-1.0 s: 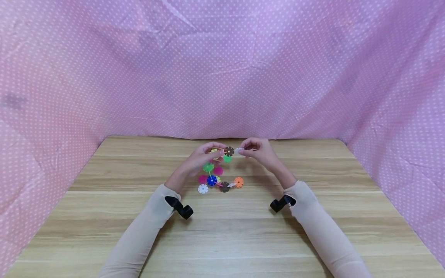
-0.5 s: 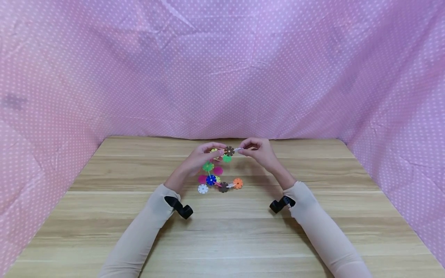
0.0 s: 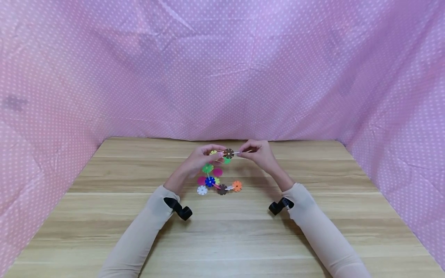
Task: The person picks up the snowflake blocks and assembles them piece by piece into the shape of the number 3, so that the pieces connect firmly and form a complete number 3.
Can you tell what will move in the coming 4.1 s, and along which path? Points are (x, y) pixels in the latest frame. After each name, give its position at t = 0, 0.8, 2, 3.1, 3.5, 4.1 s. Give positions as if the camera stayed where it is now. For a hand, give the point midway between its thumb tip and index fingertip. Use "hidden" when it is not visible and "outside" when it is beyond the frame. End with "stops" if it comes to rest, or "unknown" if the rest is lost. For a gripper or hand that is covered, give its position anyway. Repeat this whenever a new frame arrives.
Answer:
multicolored snowflake block chain: (207, 169) (206, 170) (199, 171) stops
white snowflake block: (237, 153) (236, 154) (228, 156) (226, 158) stops
green snowflake block: (227, 161) (227, 161) (227, 161) (228, 164) (234, 166) (235, 156)
right hand: (237, 153) (236, 155) (232, 159) (228, 166) (232, 167) (233, 155)

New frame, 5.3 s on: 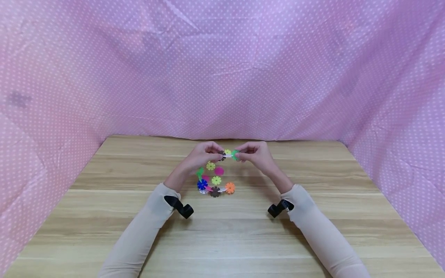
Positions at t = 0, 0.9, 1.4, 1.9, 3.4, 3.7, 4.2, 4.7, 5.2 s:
multicolored snowflake block chain: (201, 172) (202, 172) (202, 173) (200, 174) (199, 150) (198, 148) (199, 145) (205, 145) (210, 145)
white snowflake block: (228, 156) (230, 156) (229, 157) (232, 163) (214, 161) (210, 162) (206, 165) (210, 169) (213, 169)
green snowflake block: (235, 155) (236, 155) (235, 155) (238, 165) (218, 166) (213, 168) (208, 172) (209, 176) (211, 176)
left hand: (221, 155) (222, 154) (222, 155) (225, 162) (205, 158) (203, 157) (201, 158) (207, 160) (211, 160)
right hand: (234, 153) (235, 153) (234, 154) (237, 164) (216, 167) (215, 171) (217, 170) (219, 174) (224, 167)

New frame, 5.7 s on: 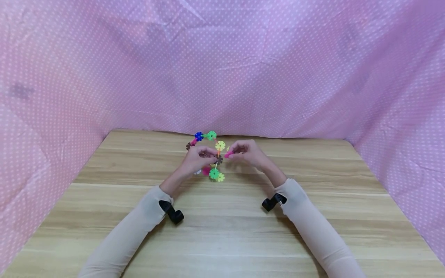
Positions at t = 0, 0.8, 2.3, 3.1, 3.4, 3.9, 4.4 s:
white snowflake block: (216, 166) (218, 165) (214, 162) (209, 160) (209, 159) (211, 161) (213, 164)
green snowflake block: (214, 174) (215, 171) (212, 169) (207, 167) (206, 166) (208, 168) (210, 171)
magenta snowflake block: (228, 154) (228, 155) (224, 152) (216, 151) (216, 151) (217, 153) (221, 154)
yellow snowflake block: (221, 178) (221, 178) (221, 178) (221, 178) (222, 177) (232, 170) (234, 155)
left hand: (215, 158) (219, 157) (214, 153) (210, 151) (209, 151) (211, 153) (213, 155)
right hand: (227, 156) (228, 156) (229, 160) (217, 179) (219, 180) (230, 170) (233, 155)

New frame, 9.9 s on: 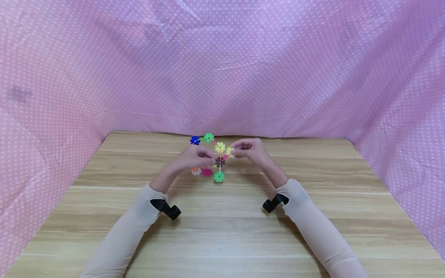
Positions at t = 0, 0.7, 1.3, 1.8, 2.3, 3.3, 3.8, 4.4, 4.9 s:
multicolored snowflake block chain: (214, 143) (204, 169) (200, 170) (187, 168) (187, 168) (197, 163) (202, 162) stops
white snowflake block: (220, 169) (225, 189) (223, 185) (210, 182) (209, 182) (217, 178) (221, 178) stops
green snowflake block: (219, 177) (230, 195) (228, 190) (216, 187) (215, 187) (221, 184) (224, 184) stops
magenta snowflake block: (225, 157) (222, 174) (218, 171) (206, 169) (207, 169) (215, 164) (220, 164) stops
yellow snowflake block: (230, 152) (223, 165) (218, 162) (207, 160) (207, 160) (217, 157) (222, 158) stops
yellow snowflake block: (214, 165) (214, 165) (214, 165) (214, 165) (213, 164) (227, 160) (230, 151) stops
left hand: (213, 161) (213, 158) (214, 160) (201, 158) (201, 157) (213, 154) (219, 155) stops
right hand: (230, 150) (222, 163) (219, 160) (217, 161) (211, 165) (226, 161) (231, 151) stops

